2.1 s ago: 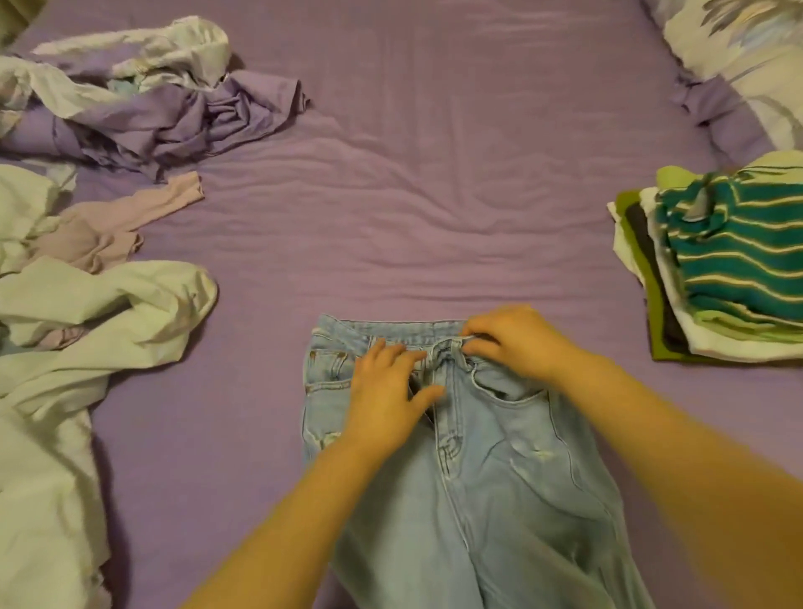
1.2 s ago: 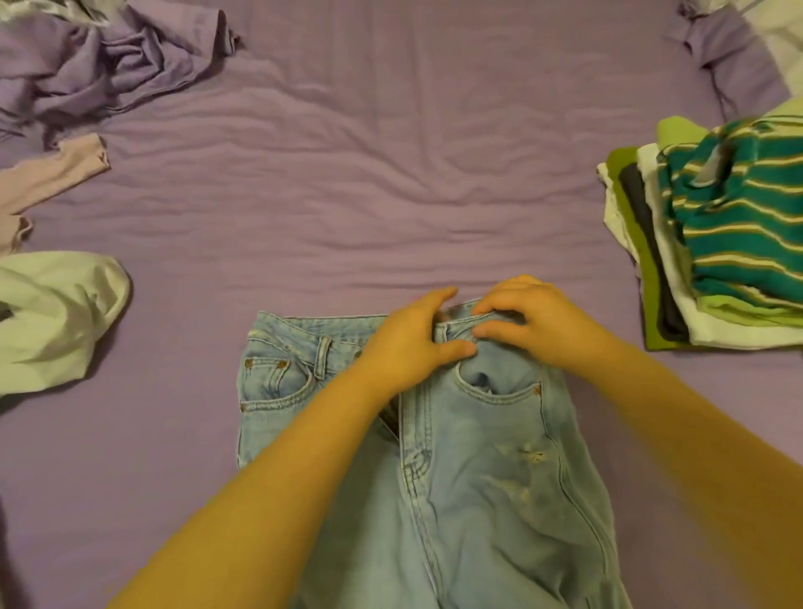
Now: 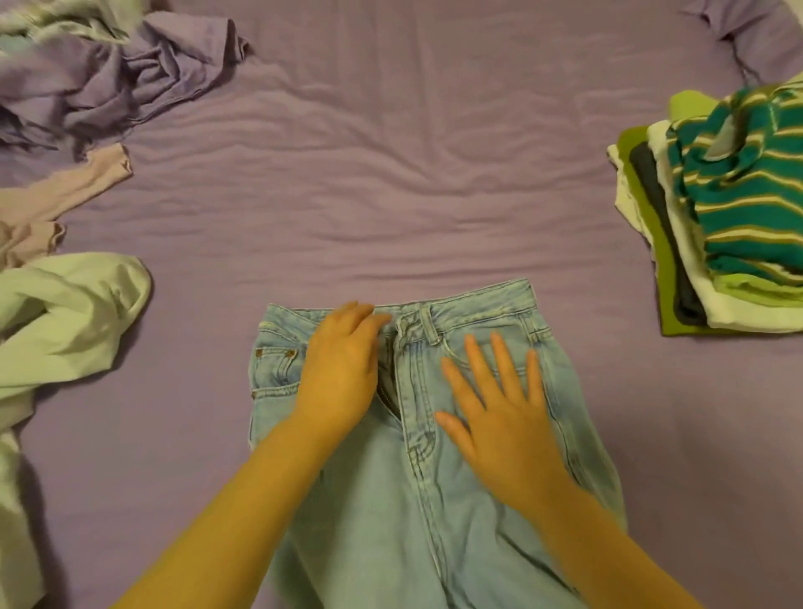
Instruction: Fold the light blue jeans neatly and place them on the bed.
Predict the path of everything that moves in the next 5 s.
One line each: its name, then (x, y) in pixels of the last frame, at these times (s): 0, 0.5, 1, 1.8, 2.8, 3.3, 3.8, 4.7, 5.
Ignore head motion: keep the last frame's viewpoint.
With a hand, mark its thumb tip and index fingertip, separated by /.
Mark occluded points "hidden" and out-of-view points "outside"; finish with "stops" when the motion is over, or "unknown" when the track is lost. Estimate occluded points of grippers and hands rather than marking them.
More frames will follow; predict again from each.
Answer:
light blue jeans: (433, 477) (425, 507) (416, 506) (422, 503) (423, 503) (425, 504) (423, 495) (424, 496) (417, 491)
left hand: (371, 342)/(381, 316) (385, 403)/(377, 352) (380, 329)/(365, 315) (418, 428)/(416, 408) (410, 421)/(413, 407) (415, 430)/(417, 407) (412, 429)/(413, 422) (406, 417)/(407, 404) (410, 411)/(408, 403)
right hand: (435, 407)/(449, 360) (406, 452)/(420, 402) (400, 456)/(434, 404) (417, 451)/(436, 403) (418, 445)/(442, 400) (419, 446)/(440, 402) (420, 446)/(443, 403) (421, 434)/(436, 399) (419, 436)/(447, 395)

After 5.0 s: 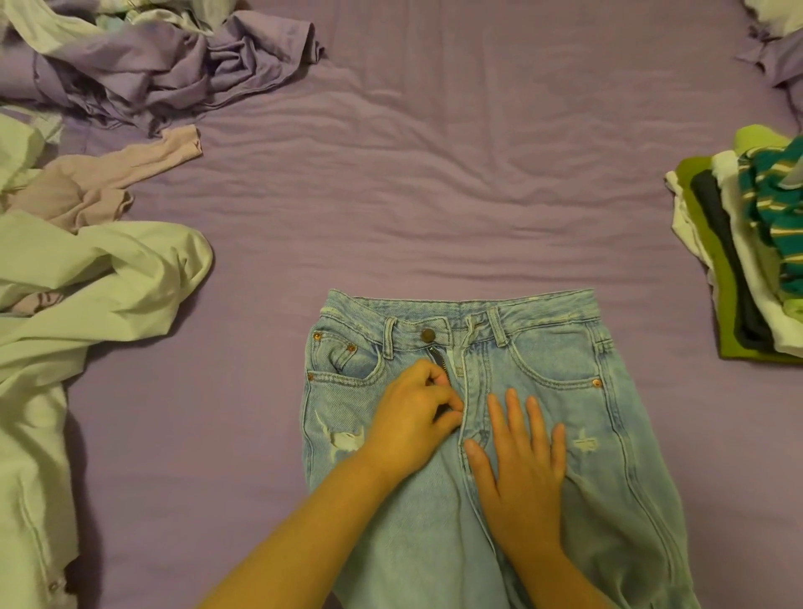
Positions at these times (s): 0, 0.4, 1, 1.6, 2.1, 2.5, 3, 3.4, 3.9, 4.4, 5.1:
light blue jeans: (464, 490) (461, 471) (458, 450) (463, 427) (475, 414) (483, 413) (480, 410) (477, 410) (471, 427) (539, 538) hidden
left hand: (465, 405)/(461, 399) (446, 344)/(441, 342) (441, 328)/(427, 291) (434, 323)/(426, 319) (466, 298)/(455, 316) (493, 308)/(481, 301) (484, 319)/(483, 317) (467, 324)/(475, 316) (377, 313)/(330, 298) (391, 361)/(382, 331) unknown
right hand: (475, 431)/(499, 395) (469, 428)/(487, 394) (443, 374)/(453, 348) (447, 315)/(444, 285) (472, 307)/(460, 302) (489, 303)/(474, 290) (478, 301)/(471, 288) (471, 298)/(470, 279) (542, 326)/(599, 275) (663, 360)/(630, 356) unknown

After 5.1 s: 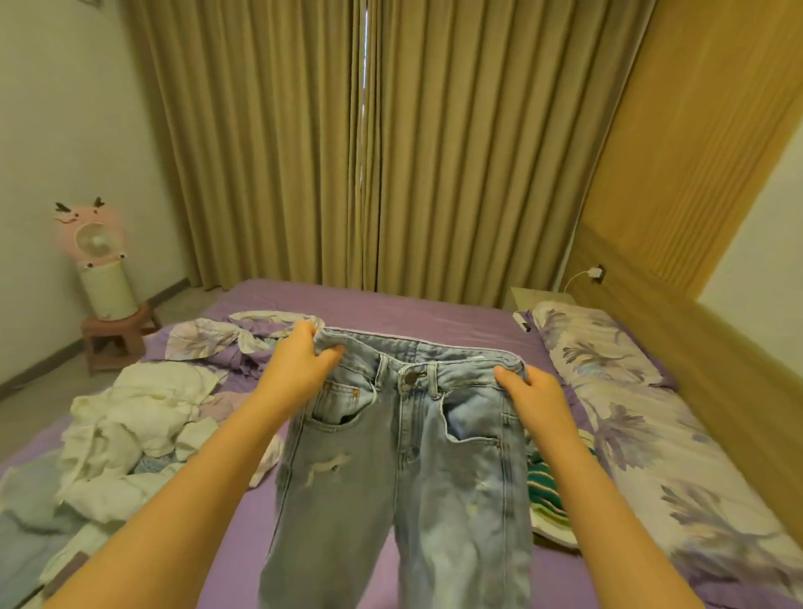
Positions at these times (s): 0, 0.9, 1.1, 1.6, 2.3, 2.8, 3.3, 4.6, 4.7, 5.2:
light blue jeans: (404, 483) outside outside outside outside outside (474, 493) outside outside (285, 593)
left hand: (339, 344)/(324, 347) (356, 442)/(349, 447) (347, 437)/(349, 436) (316, 483)/(351, 470) (381, 480)/(370, 455) (342, 372)/(324, 382) (370, 277)/(353, 310) (229, 602)/outside outside (196, 598)/outside
right hand: (493, 367)/(504, 397) (353, 476)/(382, 438) (341, 485)/(369, 441) (382, 528)/(421, 459) (344, 513)/(362, 475) (369, 539)/(376, 497) (501, 366)/(511, 364) outside outside outside

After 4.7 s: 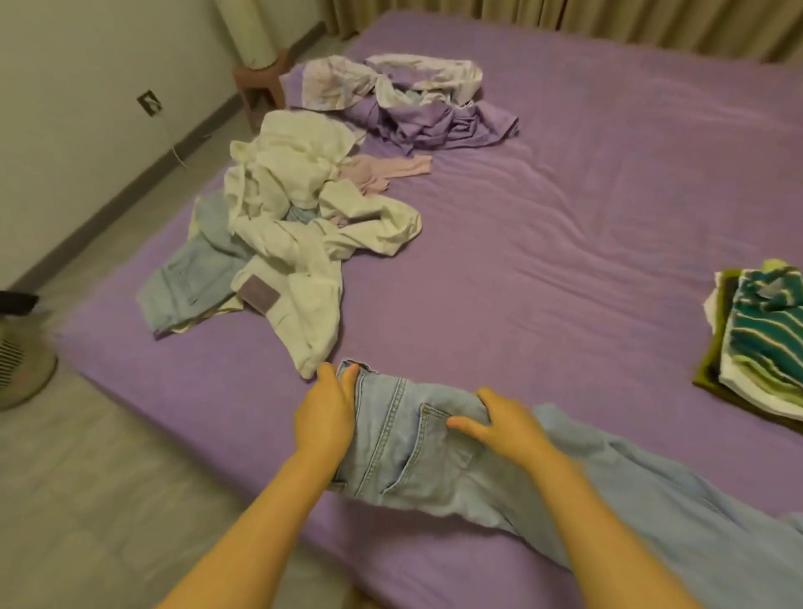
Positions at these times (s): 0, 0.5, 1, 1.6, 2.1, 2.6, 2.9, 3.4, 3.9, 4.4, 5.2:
light blue jeans: (527, 496) (420, 368) (431, 375) (471, 376) (471, 376) (471, 376) (471, 376) (610, 504) (568, 470) (516, 451) (527, 452)
left hand: (348, 362)/(337, 378) (340, 337)/(326, 347) (417, 380)/(417, 352) (436, 382)/(445, 350) (429, 442)/(440, 392) (569, 515)/(574, 474) (655, 568)/(674, 530) (701, 524)/(688, 510) (565, 425)/(553, 432) (432, 372)/(440, 351) (496, 365)/(490, 350)
right hand: (448, 418)/(482, 418) (428, 382)/(445, 386) (436, 365)/(449, 371) (444, 393)/(461, 367) (476, 439)/(504, 400) (607, 557)/(618, 506) (738, 599)/(753, 552) (799, 601)/outside (599, 441)/(601, 442) (445, 427)/(460, 394) (565, 431)/(578, 420)

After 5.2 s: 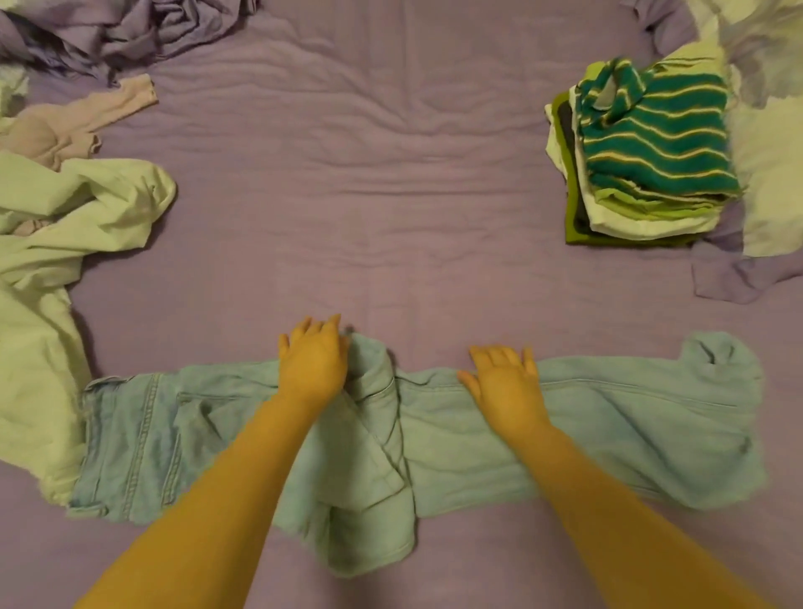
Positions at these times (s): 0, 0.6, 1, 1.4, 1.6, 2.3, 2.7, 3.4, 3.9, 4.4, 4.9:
light blue jeans: (420, 439) (425, 432) (419, 424) (443, 436) (410, 413) (490, 392) (466, 405) (465, 409) (547, 419) (561, 449) (416, 385)
left hand: (346, 335)/(334, 316) (350, 344)/(343, 348) (342, 305)/(344, 312) (467, 336)/(459, 325) (534, 360)/(529, 333) (683, 363)/(651, 365) (670, 372)/(676, 352) (715, 347)/(710, 345) (747, 319)/(724, 322) (776, 352)/outside (650, 341)/(661, 325)
right hand: (462, 371)/(471, 347) (472, 339)/(474, 344) (473, 338)/(479, 343) (518, 346)/(539, 354) (581, 364)/(592, 353) (753, 357)/(773, 364) outside outside outside outside outside

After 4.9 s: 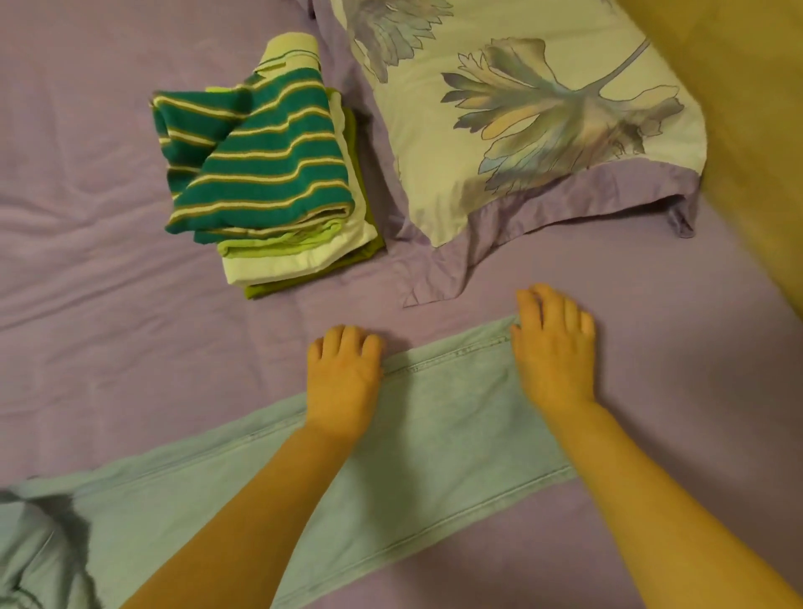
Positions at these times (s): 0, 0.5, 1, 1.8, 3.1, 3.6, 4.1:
light blue jeans: (238, 471) (237, 518) (237, 518) (258, 476) (298, 520) (404, 480) (222, 495)
left hand: (365, 378)/(363, 359) (314, 479)/(295, 435) (236, 558)/(189, 517) outside (445, 300)/(415, 322) (539, 312)/(533, 320) (508, 326)/(508, 300)
right hand: (528, 332)/(532, 300) (442, 424)/(467, 383) (301, 506)/(330, 443) outside (531, 464)/(580, 521) (606, 444)/(608, 445) (554, 448)/(551, 403)

